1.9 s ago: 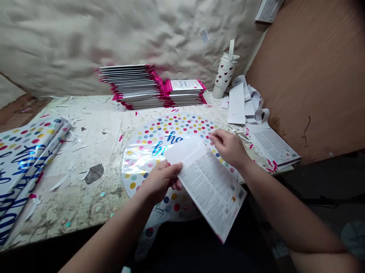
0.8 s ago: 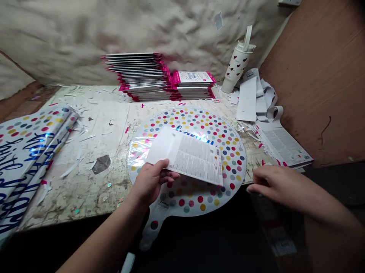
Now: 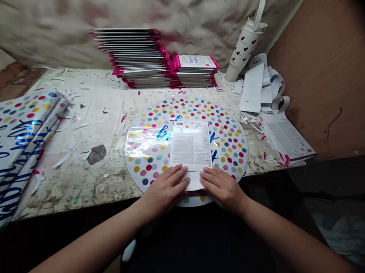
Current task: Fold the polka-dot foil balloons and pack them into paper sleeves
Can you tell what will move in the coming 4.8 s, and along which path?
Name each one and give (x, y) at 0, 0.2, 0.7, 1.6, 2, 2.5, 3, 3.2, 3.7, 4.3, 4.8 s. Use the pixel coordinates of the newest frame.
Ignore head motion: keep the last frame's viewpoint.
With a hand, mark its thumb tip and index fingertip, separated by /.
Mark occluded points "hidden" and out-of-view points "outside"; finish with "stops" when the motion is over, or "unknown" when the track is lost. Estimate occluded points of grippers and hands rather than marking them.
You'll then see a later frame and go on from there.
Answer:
white printed paper sleeve with pink trim: (190, 150) (189, 145) (194, 158) (184, 144) (221, 111) (133, 28) (124, 28) stops
polka-dot happy birthday foil balloon: (187, 144) (187, 144) (187, 144) (187, 144) (187, 144) (187, 144) (191, 138) (191, 142) (188, 146) (186, 143) (186, 121)
left hand: (185, 190)/(192, 183) (185, 171)/(189, 169) (180, 186)/(182, 192) (176, 160)/(173, 144) (173, 118)/(183, 103) (122, 20)/(128, 17) (196, 200)/(191, 197) (183, 196)/(186, 200) (171, 176)/(177, 169) (141, 181)/(158, 166) (135, 127)/(135, 135)
right hand: (207, 187)/(200, 183) (204, 169)/(204, 169) (212, 192)/(198, 185) (222, 174)/(230, 175) (238, 115)/(235, 106) (234, 145)/(229, 137) (226, 185)/(210, 175) (226, 187)/(207, 177) (204, 175)/(195, 171) (236, 173)/(225, 157) (236, 128)/(235, 134)

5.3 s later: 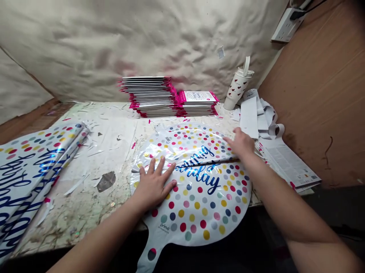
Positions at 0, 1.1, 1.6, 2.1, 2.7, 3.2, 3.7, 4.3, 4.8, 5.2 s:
polka-dot happy birthday foil balloon: (188, 148) (178, 150) (170, 151) (175, 142) (193, 188) (194, 192) (195, 190) (193, 189) (196, 187) (199, 184)
right hand: (220, 139)/(229, 134) (148, 188)/(148, 171) (158, 180)/(150, 169) (197, 149)/(190, 144) (225, 200)/(212, 194) (225, 200)/(212, 193) (222, 196)/(210, 192) (223, 163)/(214, 160) (226, 161)/(226, 159) (236, 166)/(239, 164)

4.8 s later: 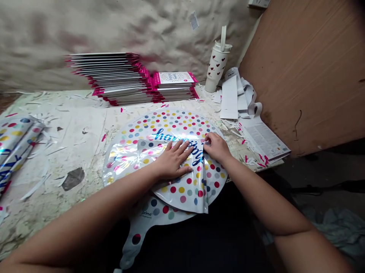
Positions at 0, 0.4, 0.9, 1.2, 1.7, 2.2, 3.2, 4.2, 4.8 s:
polka-dot happy birthday foil balloon: (178, 173) (180, 170) (182, 167) (177, 164) (165, 162) (166, 157) (182, 183) (179, 152) (157, 150)
left hand: (193, 168)/(194, 147) (197, 161)/(199, 144) (204, 155)/(206, 141) (194, 162)/(198, 146) (132, 154)/(133, 141) (177, 194)/(175, 169) (162, 191)/(175, 183) (174, 159)/(167, 160) (150, 152)/(151, 143)
right hand: (205, 144)/(204, 142) (214, 148)/(217, 146) (212, 176)/(200, 175) (217, 177)/(210, 178) (193, 142)/(196, 149) (190, 173)/(178, 165) (196, 183)/(186, 182) (192, 158)/(191, 140) (280, 161)/(274, 149)

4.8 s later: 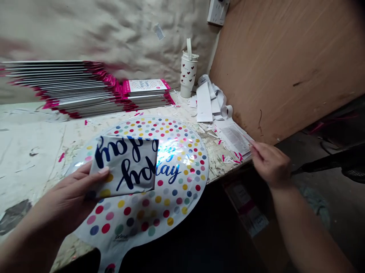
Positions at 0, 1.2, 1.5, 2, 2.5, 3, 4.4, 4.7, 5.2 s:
polka-dot happy birthday foil balloon: (125, 165) (195, 147) (182, 147) (184, 160) (177, 166) (158, 152) hidden hidden hidden
white printed paper sleeve with pink trim: (235, 137) (161, 188) (157, 194) (151, 204) (149, 205) (147, 170) (170, 200) (162, 199) (164, 201)
left hand: (116, 169)/(118, 159) (145, 225)/(156, 201) unknown
right hand: (247, 157)/(241, 147) (196, 147)/(197, 144) (186, 148)/(188, 145) (185, 164)/(184, 161) (170, 160)/(175, 158) (166, 161)/(168, 143) (168, 142)/(167, 152) (154, 182)/(151, 184) (159, 183)/(157, 187)

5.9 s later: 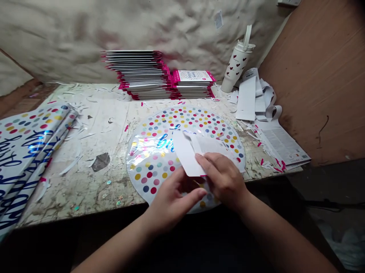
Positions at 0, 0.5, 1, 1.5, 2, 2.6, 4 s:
white printed paper sleeve with pink trim: (206, 155) (190, 160) (186, 154) (186, 155) (196, 161) (192, 150) (130, 49)
left hand: (195, 184)/(193, 167) (182, 198)/(190, 191) (184, 177)/(188, 175) (177, 199)/(183, 177) (184, 183)/(186, 184) (184, 175)/(188, 184) (169, 94)/(172, 97)
right hand: (209, 177)/(199, 158) (207, 193)/(196, 190) (202, 172)/(204, 170) (204, 184)/(197, 169) (206, 195)/(195, 187) (191, 175)/(194, 180) (217, 190)/(205, 183)

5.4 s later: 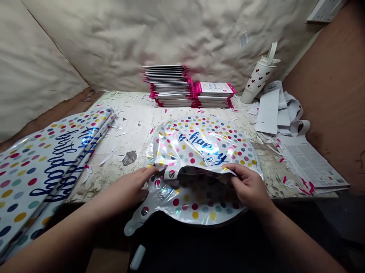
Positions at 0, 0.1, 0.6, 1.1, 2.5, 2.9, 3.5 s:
polka-dot happy birthday foil balloon: (202, 152) (201, 157) (198, 162) (200, 142) (198, 143) (177, 138) (178, 136)
left hand: (143, 187)/(159, 171) (146, 179)/(147, 156) (151, 180)/(165, 170) (157, 137)/(155, 142) (209, 175)/(206, 155) (178, 193)/(175, 193) (168, 173)/(171, 162)
right hand: (229, 180)/(217, 173) (227, 194)/(211, 185) (260, 185)/(244, 167) (242, 139)/(246, 147) (206, 140)/(220, 125) (158, 167)/(155, 153) (180, 141)/(176, 142)

